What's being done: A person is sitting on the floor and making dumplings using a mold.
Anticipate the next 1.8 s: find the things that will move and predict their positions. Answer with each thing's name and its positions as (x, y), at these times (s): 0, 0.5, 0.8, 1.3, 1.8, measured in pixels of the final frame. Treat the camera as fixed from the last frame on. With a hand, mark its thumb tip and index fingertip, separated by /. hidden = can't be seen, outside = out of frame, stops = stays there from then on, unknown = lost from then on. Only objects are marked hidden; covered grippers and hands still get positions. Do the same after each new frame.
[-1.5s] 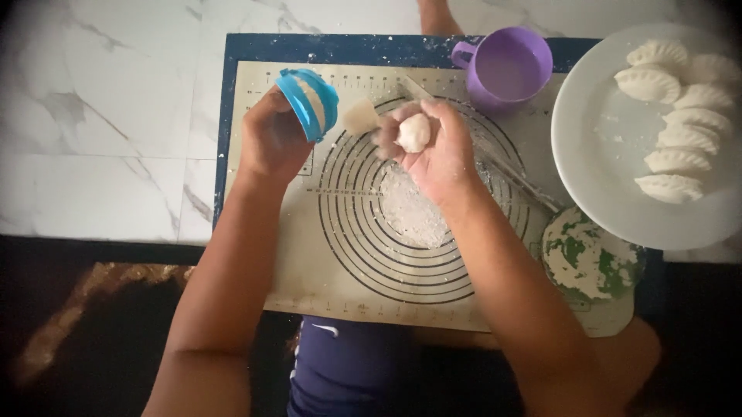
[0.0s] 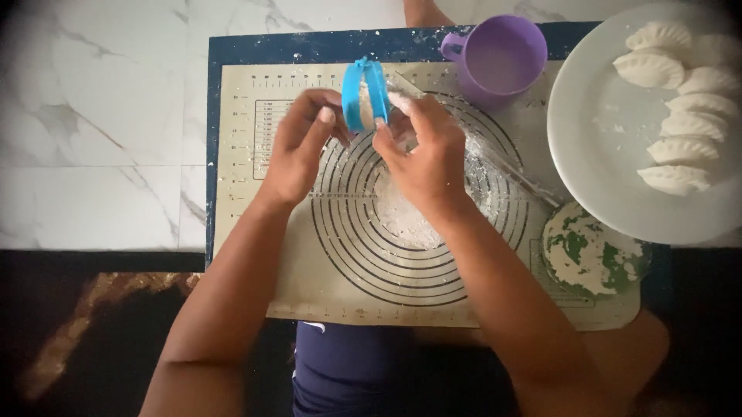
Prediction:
crimped white dumpling: (366, 104) (350, 106) (352, 98) (359, 106) (356, 110)
right hand: (382, 120)/(390, 94) (399, 105)/(400, 88) (405, 108)/(405, 79) (372, 121)/(376, 102) (372, 120)/(375, 107)

